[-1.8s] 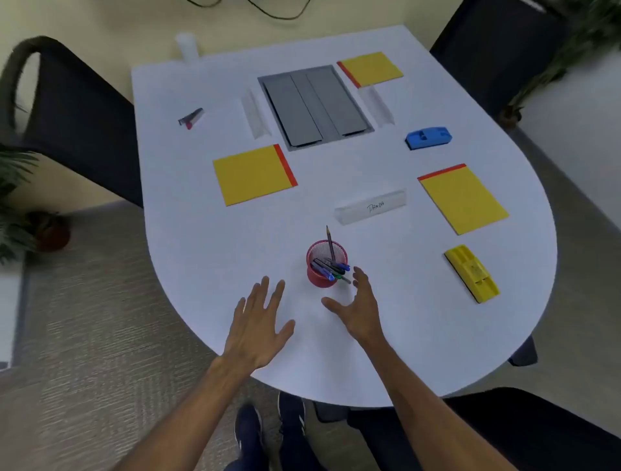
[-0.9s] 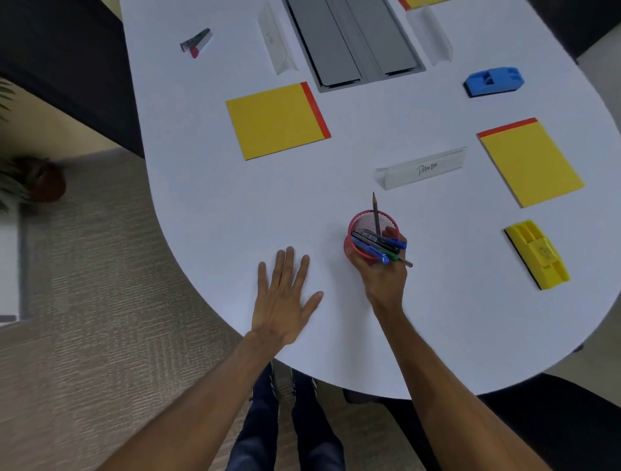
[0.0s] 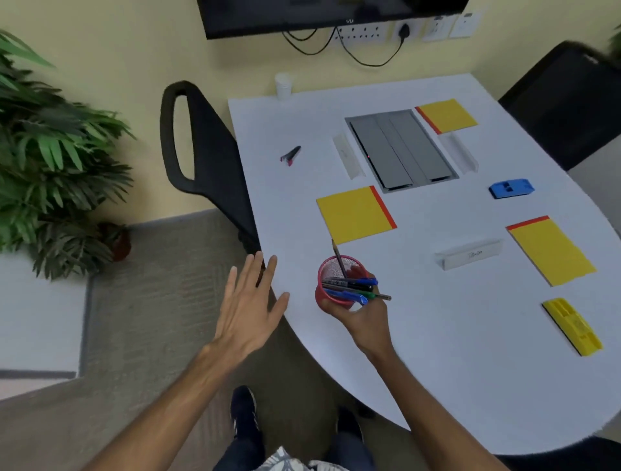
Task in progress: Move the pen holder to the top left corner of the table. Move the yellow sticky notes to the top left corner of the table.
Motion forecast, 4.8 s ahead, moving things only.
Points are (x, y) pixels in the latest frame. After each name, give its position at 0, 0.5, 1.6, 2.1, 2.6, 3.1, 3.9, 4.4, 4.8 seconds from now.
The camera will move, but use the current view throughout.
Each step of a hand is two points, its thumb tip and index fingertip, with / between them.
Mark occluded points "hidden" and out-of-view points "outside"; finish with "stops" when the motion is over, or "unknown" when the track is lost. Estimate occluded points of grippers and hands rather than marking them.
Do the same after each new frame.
red mesh pen holder: (341, 284) (308, 224) (314, 118) (314, 99) (307, 85) stops
left hand: (286, 291)/(270, 254) (260, 227)/(254, 190) (286, 124)/(282, 109) (296, 122)/(290, 110) (297, 124)/(289, 115) (298, 128)/(289, 115) (281, 129)/(276, 117) (311, 170)/(310, 151) (326, 196)/(330, 178)
right hand: (323, 302)/(345, 274) (288, 236)/(311, 219) (304, 127)/(322, 118) (302, 104)/(320, 98) (297, 89)/(314, 85) (298, 91)/(315, 87) (318, 133)/(320, 128) (337, 186)/(340, 181) (357, 227)/(365, 225)

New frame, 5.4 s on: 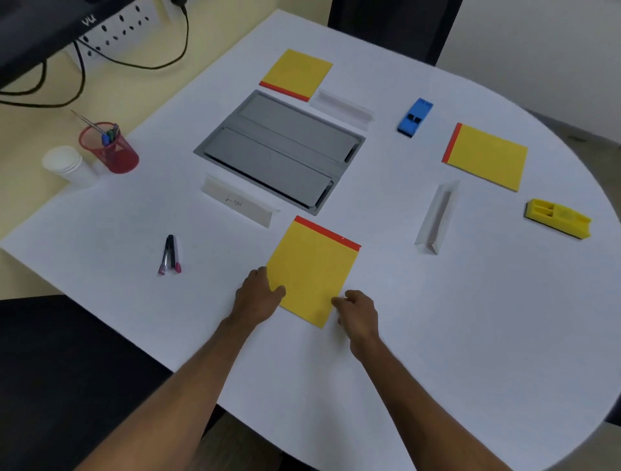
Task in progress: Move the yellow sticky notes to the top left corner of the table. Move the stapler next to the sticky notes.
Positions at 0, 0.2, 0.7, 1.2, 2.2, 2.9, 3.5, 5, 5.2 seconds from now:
yellow notepad with red strip: (310, 271) (312, 271) (309, 275) (313, 276) (260, 196) (206, 134) (183, 131) (176, 131) (176, 131)
left hand: (282, 287)/(264, 271) (280, 282)/(264, 272) (271, 281)/(264, 281) (276, 286)/(277, 280) (247, 223)/(230, 209) (170, 157)/(166, 152) (169, 161)/(162, 152) (149, 220)/(131, 205) (147, 222)/(129, 208)
right hand: (336, 300)/(340, 295) (336, 296)/(335, 300) (340, 297)/(346, 296) (355, 298)/(355, 296) (306, 199)/(308, 190) (239, 118)/(240, 111) (212, 116)/(212, 110) (191, 246)/(156, 237) (188, 251)/(158, 250)

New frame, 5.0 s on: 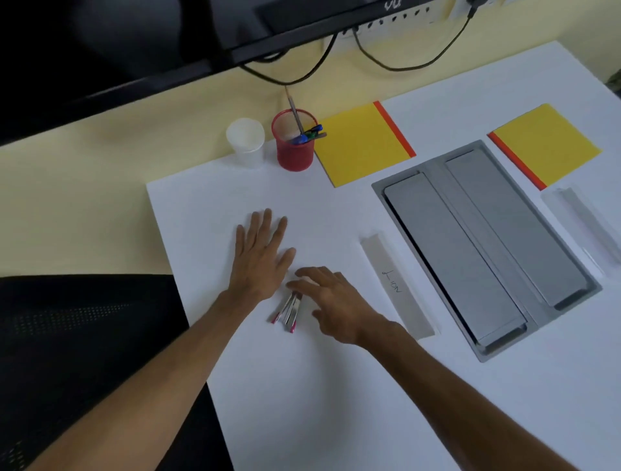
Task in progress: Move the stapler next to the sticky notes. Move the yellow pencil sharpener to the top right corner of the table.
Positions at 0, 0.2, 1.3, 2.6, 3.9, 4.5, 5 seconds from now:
small metal stapler with pink tips: (289, 310) (287, 314) (410, 204) (405, 111) stops
left hand: (290, 250)/(281, 220) (287, 251)/(277, 221) (359, 202)/(352, 176) (372, 183)/(361, 159) outside unknown
right hand: (319, 315)/(291, 282) (312, 314)/(283, 294) (406, 208)/(411, 208) (412, 122)/(420, 117) outside unknown

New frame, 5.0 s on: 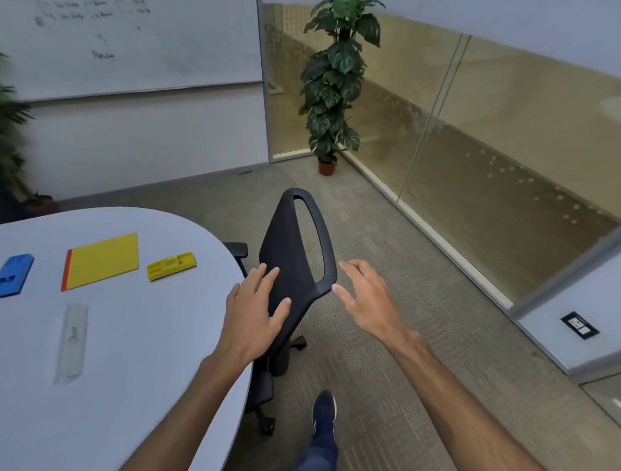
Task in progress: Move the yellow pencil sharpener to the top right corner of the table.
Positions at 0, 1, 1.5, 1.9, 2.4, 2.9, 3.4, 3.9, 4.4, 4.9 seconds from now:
yellow plastic eraser-like block (sharpener): (172, 266) (172, 266) (172, 266) (172, 266) (172, 266) (172, 266) (172, 257) (181, 199) (162, 139) (110, 121)
left hand: (287, 296)/(275, 266) (259, 203)/(235, 200) (255, 197)/(229, 202) (221, 215)/(195, 224) (193, 264)/(173, 277) (185, 279)/(166, 295) (186, 279)/(166, 296) (186, 210)/(166, 223) (173, 146)/(152, 156) (110, 124)/(86, 125)
right hand: (336, 285)/(343, 261) (275, 180)/(264, 171) (259, 174)/(240, 169) (221, 190)/(201, 188) (191, 240)/(174, 241) (179, 267)/(157, 261) (188, 250)/(167, 250) (195, 191)/(172, 187) (175, 137)/(155, 126) (119, 119)/(101, 106)

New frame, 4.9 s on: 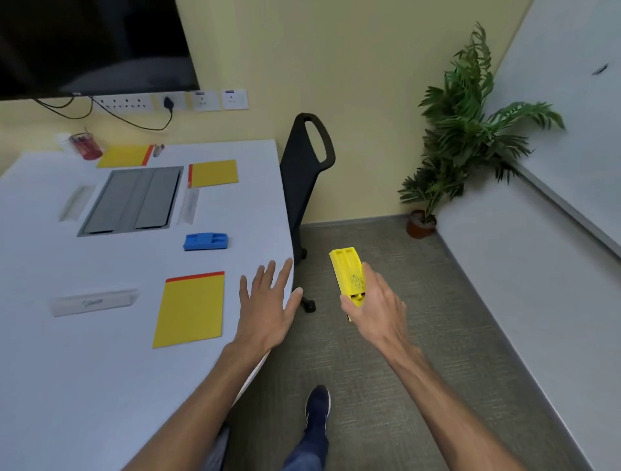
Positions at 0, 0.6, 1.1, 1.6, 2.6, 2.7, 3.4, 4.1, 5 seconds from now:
yellow plastic eraser-like block (sharpener): (349, 276) (364, 167) (348, 108) (304, 89) (231, 123) (228, 127) (197, 141) (169, 153) (169, 150)
left hand: (299, 282)/(289, 252) (321, 177)/(306, 162) (316, 126)/(300, 120) (289, 111)/(273, 108) (245, 131)/(228, 133) (242, 130)/(225, 133) (213, 144)/(199, 149) (199, 155)/(184, 160) (204, 147)/(187, 154)
right hand: (344, 289)/(365, 257) (362, 170)/(373, 150) (354, 112)/(355, 92) (314, 92)/(307, 76) (245, 122)/(229, 113) (244, 125)/(226, 116) (212, 136)/(193, 132) (182, 150)/(163, 146) (196, 143)/(181, 140)

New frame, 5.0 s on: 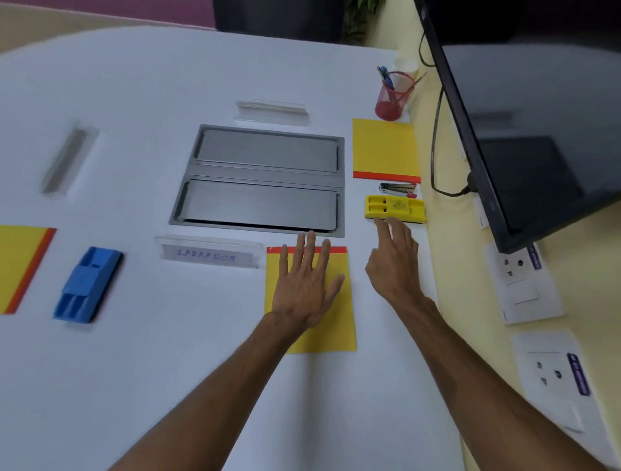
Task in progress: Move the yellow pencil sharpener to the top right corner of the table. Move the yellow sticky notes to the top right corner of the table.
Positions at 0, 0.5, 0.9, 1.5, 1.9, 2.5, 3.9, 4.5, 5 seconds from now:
yellow notepad with red strip: (21, 266) (21, 266) (21, 266) (21, 266) (21, 266) (21, 266) (21, 266) (14, 281) (10, 284)
left hand: (337, 275)/(319, 240) (186, 347)/(162, 287) outside unknown
right hand: (375, 258)/(377, 224) (256, 355)/(251, 322) outside/(53, 450) unknown

